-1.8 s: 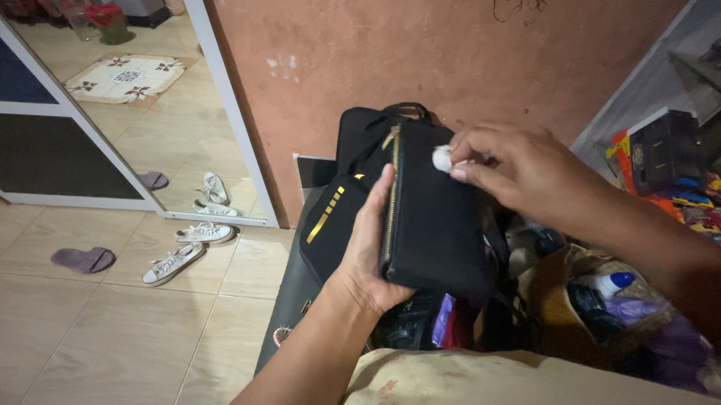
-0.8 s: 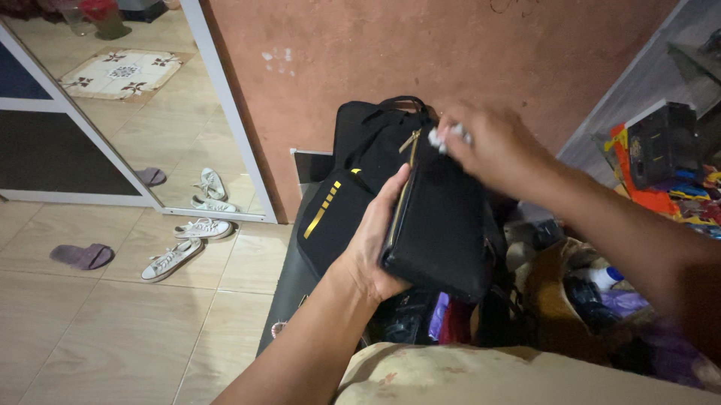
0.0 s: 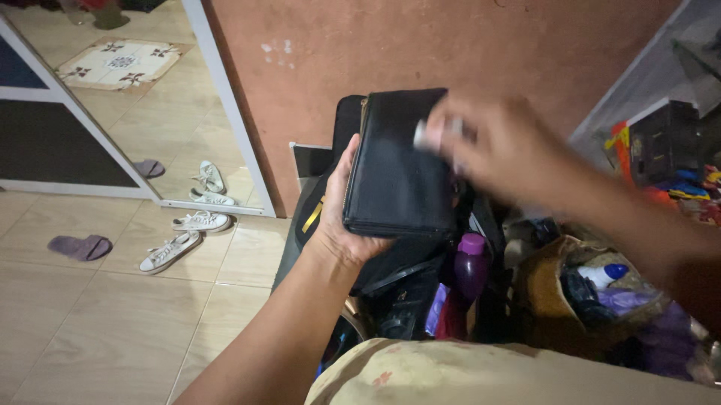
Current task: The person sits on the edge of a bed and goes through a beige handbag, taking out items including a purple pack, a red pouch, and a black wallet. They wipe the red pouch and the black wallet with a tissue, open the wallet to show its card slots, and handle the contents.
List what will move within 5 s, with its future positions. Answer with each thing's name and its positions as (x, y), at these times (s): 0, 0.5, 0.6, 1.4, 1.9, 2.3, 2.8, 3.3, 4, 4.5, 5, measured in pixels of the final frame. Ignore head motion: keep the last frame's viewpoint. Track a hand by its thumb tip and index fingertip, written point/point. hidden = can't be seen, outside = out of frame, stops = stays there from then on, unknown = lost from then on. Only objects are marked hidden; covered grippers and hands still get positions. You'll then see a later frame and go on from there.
black zippered wallet: (400, 164) (400, 162) (411, 166) (423, 149) (419, 166) (402, 163) (404, 167) (424, 163) (409, 159) stops
crumpled white tissue: (429, 135) (445, 190) (453, 163) (474, 69) (452, 126) (430, 215) (428, 178) (448, 131) (408, 218) (398, 223) (442, 228)
left hand: (357, 134)/(422, 139) (359, 136)/(407, 136) (369, 137)/(412, 137) (378, 109)/(437, 114) (376, 124)/(428, 130) (365, 121)/(419, 130) (366, 124)/(415, 132) (384, 117)/(437, 132) (373, 122)/(417, 131) (369, 131)/(407, 131) (379, 120)/(429, 145)
right hand: (424, 143)/(433, 143) (448, 188)/(448, 179) (449, 164)/(451, 158) (469, 78)/(468, 65) (454, 117)/(453, 121) (433, 219)/(430, 224) (439, 190)/(429, 187) (450, 129)/(445, 134) (417, 228)/(411, 231) (397, 227)/(399, 228) (427, 228)/(425, 232)

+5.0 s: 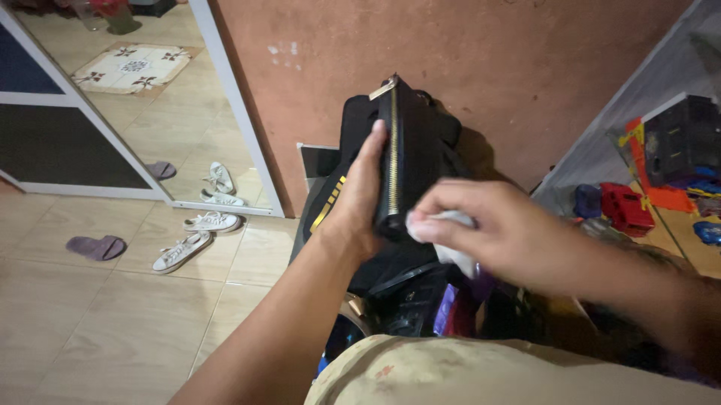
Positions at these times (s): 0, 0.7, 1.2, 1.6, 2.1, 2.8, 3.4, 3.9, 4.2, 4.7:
black zippered wallet: (408, 160) (425, 139) (421, 134) (415, 133) (436, 129) (444, 150) (473, 142) (519, 119) (524, 126) (522, 144)
crumpled white tissue: (444, 232) (489, 98) (501, 144) (491, 189) (521, 127) (514, 238) hidden hidden hidden hidden
left hand: (380, 126)/(430, 149) (441, 144)/(382, 142) (432, 138)/(374, 135) (419, 112)/(372, 118) (399, 109)/(423, 112) (438, 122)/(386, 144) (472, 143)/(484, 153) (524, 178)/(517, 129) (538, 182)/(518, 120) (534, 189)/(522, 140)
right hand: (429, 231)/(427, 235) (447, 109)/(463, 105) (452, 113)/(456, 130) (457, 150)/(466, 172) (489, 136)/(495, 133) (486, 155)/(465, 180) (503, 106)/(504, 94) (547, 85)/(544, 77) (541, 95)/(545, 90) (530, 111)/(530, 102)

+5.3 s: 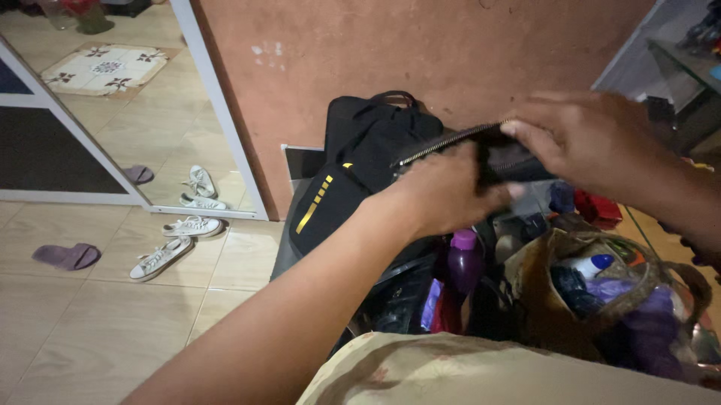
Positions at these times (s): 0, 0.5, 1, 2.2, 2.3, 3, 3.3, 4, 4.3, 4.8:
black zippered wallet: (490, 155) (486, 168) (504, 146) (497, 171) (482, 177) (444, 177) (424, 170) (426, 175) (417, 186) (423, 192)
crumpled white tissue: hidden hidden hidden (570, 205) (558, 209) (533, 159) (544, 191) (530, 195) (512, 223) (518, 242)
left hand: (514, 188)/(475, 157) (470, 155)/(461, 119) (474, 138)/(485, 146) (463, 145)/(470, 164) (461, 144)/(493, 171) (430, 137)/(440, 165) (401, 131)/(441, 159) (347, 151)/(413, 127) (319, 184)/(391, 147) (328, 167)/(409, 158)
right hand: (517, 133)/(519, 124) (519, 131)/(517, 122) (508, 140)/(516, 142) (518, 151)/(502, 166) (500, 153)/(485, 165) (493, 161)/(481, 149) (487, 205)/(468, 187) (487, 135)/(493, 175) (475, 167)/(478, 194) (476, 192)/(485, 202)

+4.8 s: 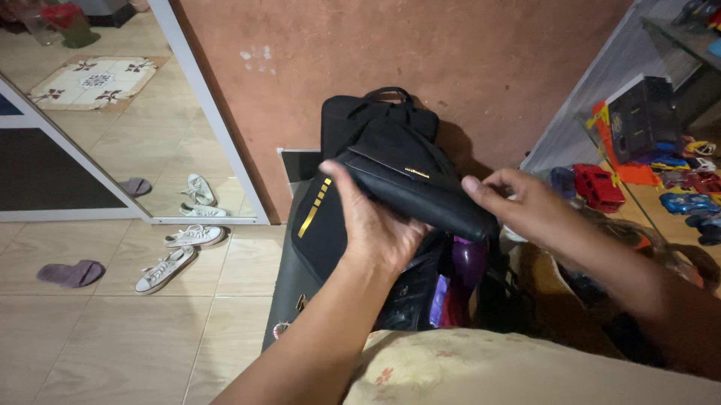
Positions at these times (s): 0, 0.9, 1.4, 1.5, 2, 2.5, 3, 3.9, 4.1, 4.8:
black zippered wallet: (415, 189) (437, 152) (473, 134) (468, 127) (443, 147) (437, 139) (448, 128) (431, 119) (435, 121) (439, 100)
crumpled white tissue: (513, 233) (564, 187) (607, 158) (617, 156) (609, 184) (554, 163) (533, 159) (567, 49) (511, 89) (413, 158)
left hand: (317, 170)/(399, 156) (308, 126)/(398, 118) (396, 128)/(435, 141) (362, 119)/(421, 125) (342, 126)/(387, 126) (367, 115)/(416, 121) (296, 136)/(399, 101) (353, 83)/(366, 81) (356, 92)/(382, 93) (360, 97)/(390, 95)
right hand: (468, 186)/(478, 195) (533, 100)/(508, 120) (586, 61)/(557, 88) (610, 62)/(571, 89) (578, 127)/(570, 142) (526, 104)/(519, 119) (522, 87)/(487, 90) (558, 55)/(556, 55) (507, 105)/(513, 82) (417, 152)/(420, 144)

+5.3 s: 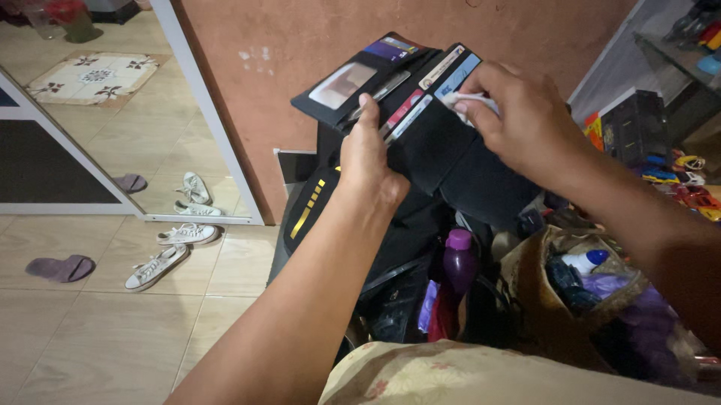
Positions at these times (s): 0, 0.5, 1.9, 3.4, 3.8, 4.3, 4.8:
black zippered wallet: (428, 121) (437, 104) (447, 114) (425, 107) (423, 120) (417, 120) (427, 118)
crumpled white tissue: (466, 104) (405, 149) (431, 172) (415, 154) (434, 183) (483, 130) (500, 110)
left hand: (364, 99)/(388, 97) (365, 94)/(390, 91) (365, 95)/(397, 94) (410, 114)/(434, 108) (395, 111)/(417, 102) (393, 117)/(419, 103) (405, 124)/(432, 113)
right hand: (448, 110)/(450, 106) (430, 138)/(437, 134) (450, 174)/(456, 163) (441, 163)/(444, 152) (447, 172)/(457, 164) (468, 130)/(482, 124) (488, 117)/(503, 113)

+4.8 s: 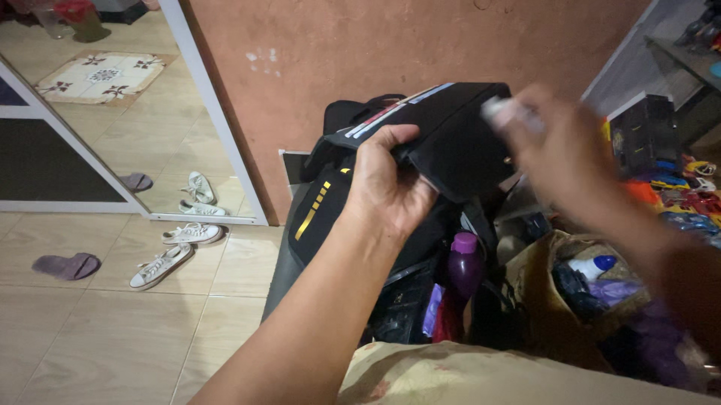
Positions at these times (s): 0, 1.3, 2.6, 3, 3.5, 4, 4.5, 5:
black zippered wallet: (434, 121) (433, 106) (423, 117) (416, 125) (423, 131) (421, 133) (434, 137) (466, 148)
crumpled white tissue: (508, 114) (421, 130) (468, 133) (444, 184) (509, 133) (494, 115) (519, 114) (565, 99)
left hand: (411, 127)/(439, 117) (362, 92)/(457, 102) (327, 107)/(414, 95) (305, 117)/(383, 94) (317, 129)/(396, 108) (329, 109)/(414, 103) (346, 103)/(430, 105) (371, 90)/(432, 102)
right hand: (496, 121)/(511, 117) (451, 140)/(462, 133) (475, 145)/(485, 142) (461, 193)/(471, 190) (514, 145)/(522, 138) (495, 117)/(507, 109) (519, 116)/(528, 108) (569, 97)/(563, 93)

